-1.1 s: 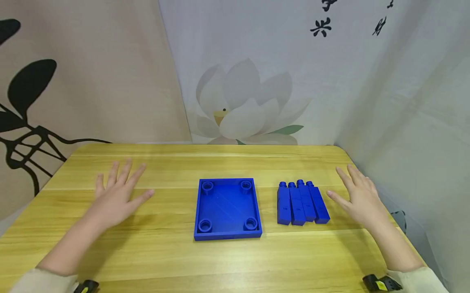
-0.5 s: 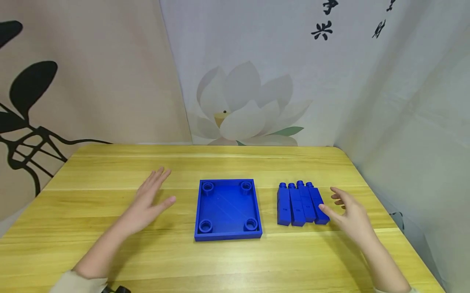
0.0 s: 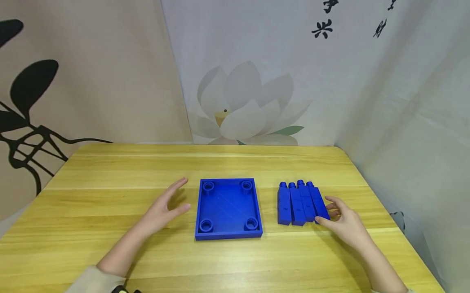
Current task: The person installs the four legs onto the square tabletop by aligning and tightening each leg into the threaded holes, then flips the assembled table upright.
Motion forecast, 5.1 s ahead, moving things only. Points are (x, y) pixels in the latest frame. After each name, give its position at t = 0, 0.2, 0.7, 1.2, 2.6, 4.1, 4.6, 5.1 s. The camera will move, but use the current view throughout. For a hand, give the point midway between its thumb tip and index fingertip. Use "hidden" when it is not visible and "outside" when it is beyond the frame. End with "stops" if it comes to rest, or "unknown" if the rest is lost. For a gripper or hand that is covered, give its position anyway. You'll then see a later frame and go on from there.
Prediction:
blue plastic table leg: (319, 203) (319, 203) (319, 203) (319, 203) (332, 195) (295, 169) (278, 165) (266, 164)
left hand: (185, 192) (190, 196) (196, 202) stops
right hand: (315, 207) (313, 209) (315, 211) (315, 213) (335, 195) (298, 159) (279, 154) (265, 152)

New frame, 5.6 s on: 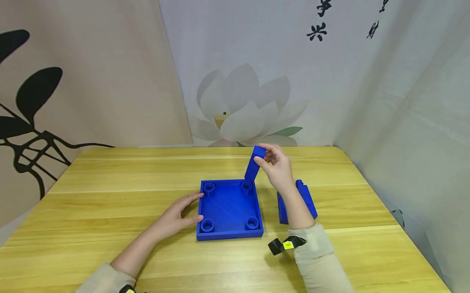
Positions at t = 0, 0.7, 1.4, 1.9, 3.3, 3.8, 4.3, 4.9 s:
right hand: (252, 152) (248, 156) stops

